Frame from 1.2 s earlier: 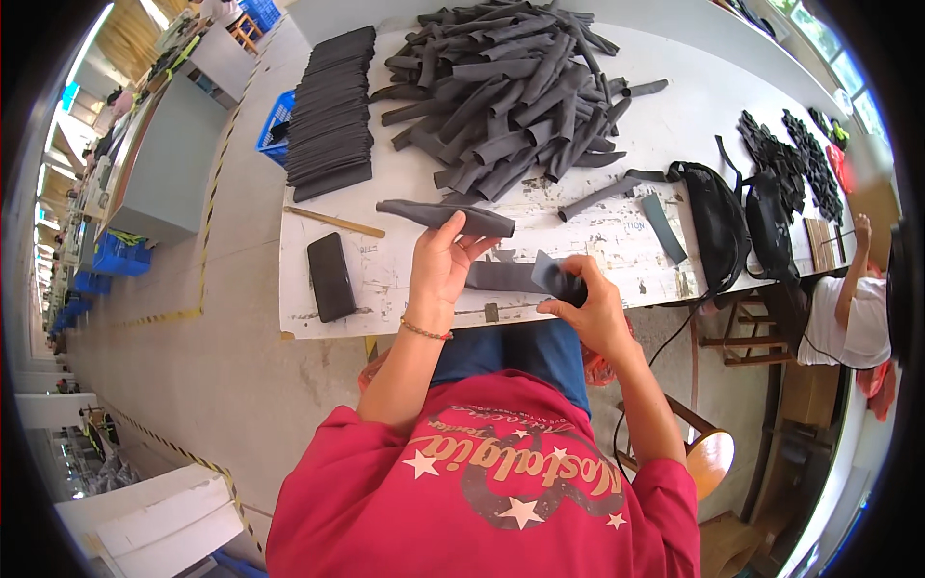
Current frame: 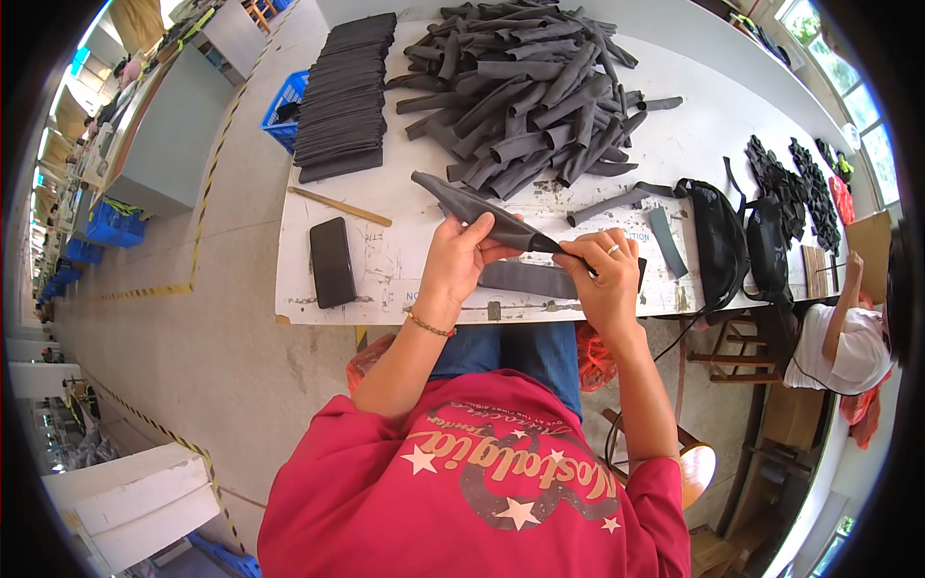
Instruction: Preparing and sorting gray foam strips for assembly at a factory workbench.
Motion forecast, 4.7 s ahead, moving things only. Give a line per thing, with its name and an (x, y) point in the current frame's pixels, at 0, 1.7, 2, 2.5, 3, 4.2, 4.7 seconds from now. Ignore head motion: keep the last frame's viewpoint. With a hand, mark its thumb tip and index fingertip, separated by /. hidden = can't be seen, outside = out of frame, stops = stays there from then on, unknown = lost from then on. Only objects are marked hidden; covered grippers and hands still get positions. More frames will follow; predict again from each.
gray fabric sleeve: (480, 214) (441, 208) (435, 210) (453, 217) (458, 221) (501, 231) (495, 226)
dark flat insert strip: (567, 253) (516, 253) (514, 251) (530, 253) hidden hidden hidden
left hand: (487, 211)/(494, 210) (489, 210)/(510, 205) (485, 212)/(511, 211) (463, 193)/(489, 182) (475, 206)/(502, 195) (458, 199)/(470, 194) (460, 199)/(471, 181)
right hand: (561, 259)/(567, 248) (517, 275)/(527, 259) (528, 276)/(533, 267) (531, 274)/(537, 265) (532, 269)/(538, 265) (564, 249)/(569, 251) (559, 242)/(559, 244)

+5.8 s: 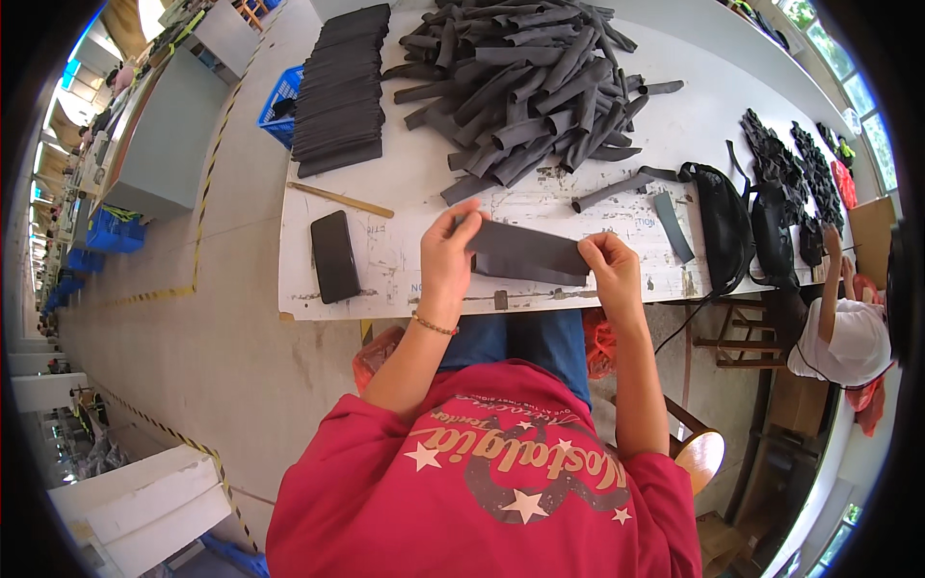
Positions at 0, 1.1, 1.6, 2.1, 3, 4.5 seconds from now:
gray fabric sleeve: (526, 247) (518, 266) stops
gray fabric sleeve: (611, 189) (611, 189) (599, 164) (517, 197) (516, 202) (527, 205)
dark flat insert strip: (672, 227) (671, 215) (663, 223) (643, 302) (677, 296) (613, 276)
left hand: (470, 209)/(473, 199) (570, 208)/(571, 198) (588, 181)/(584, 185) (510, 191)/(526, 188) (526, 204)/(525, 200) (587, 235)/(592, 227)
right hand: (583, 242)/(581, 248) (665, 219)/(672, 220) (659, 240)/(665, 225) (634, 321)/(636, 296) (620, 296)/(636, 268) (571, 279)/(599, 247)

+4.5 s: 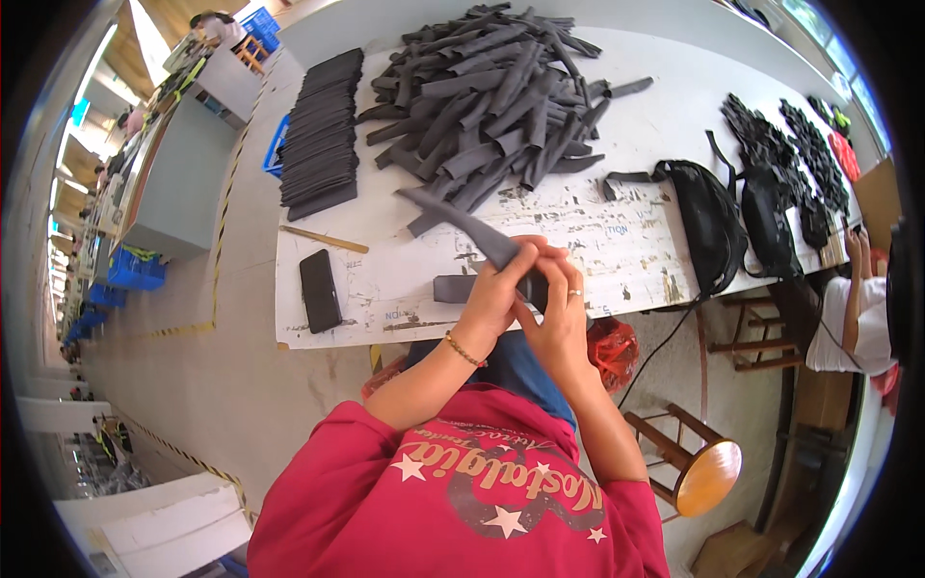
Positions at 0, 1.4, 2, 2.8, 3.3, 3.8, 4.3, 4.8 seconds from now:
gray fabric sleeve: (470, 228) (437, 242) (444, 243) (452, 247) (460, 294) (459, 275) (486, 298) (502, 286)
left hand: (532, 250)/(541, 241) (457, 228)/(485, 223) (474, 237)/(502, 233) (428, 222)/(454, 211) (492, 264)/(506, 284) (453, 239)/(476, 239) (443, 288)/(443, 285) (483, 308)/(482, 277)
right hand: (523, 295)/(542, 260) (516, 290)/(518, 282) (506, 279)/(505, 275) (514, 253)/(514, 258) (487, 257)/(485, 247) (488, 314)/(499, 305) (538, 290)/(539, 289) (535, 273)/(546, 267)

